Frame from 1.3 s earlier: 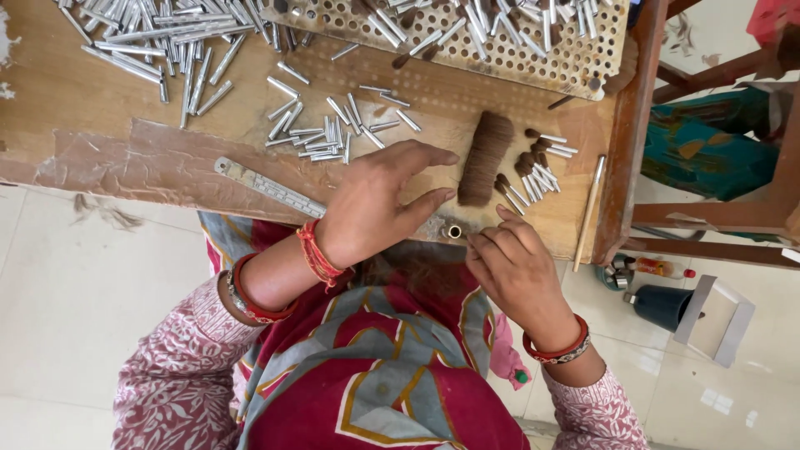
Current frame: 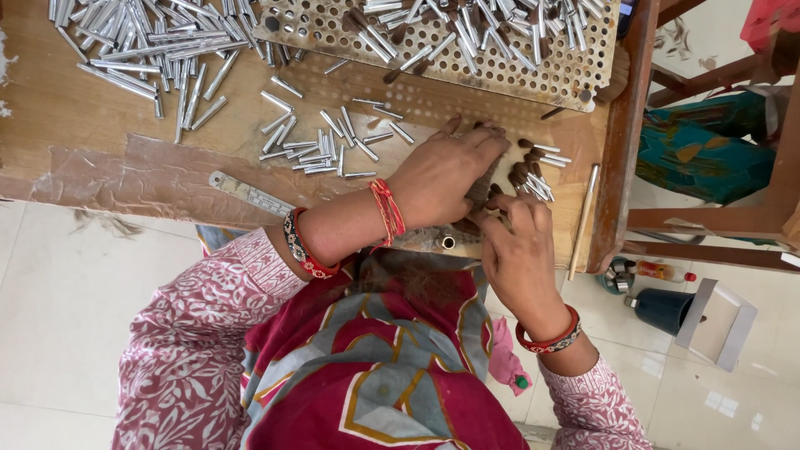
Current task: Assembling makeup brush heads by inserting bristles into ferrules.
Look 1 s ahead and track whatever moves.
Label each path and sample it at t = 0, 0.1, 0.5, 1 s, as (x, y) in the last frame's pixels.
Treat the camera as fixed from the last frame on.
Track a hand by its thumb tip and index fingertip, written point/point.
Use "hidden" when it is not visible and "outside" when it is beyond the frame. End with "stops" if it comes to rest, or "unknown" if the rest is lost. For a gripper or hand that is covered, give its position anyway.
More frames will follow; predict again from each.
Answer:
left hand: (464, 200)/(503, 141) (466, 201)/(504, 140) (465, 191)/(508, 138) (441, 217)/(454, 161)
right hand: (491, 233)/(477, 216) (490, 232)/(477, 215) (484, 244)/(478, 225) (478, 255)/(465, 237)

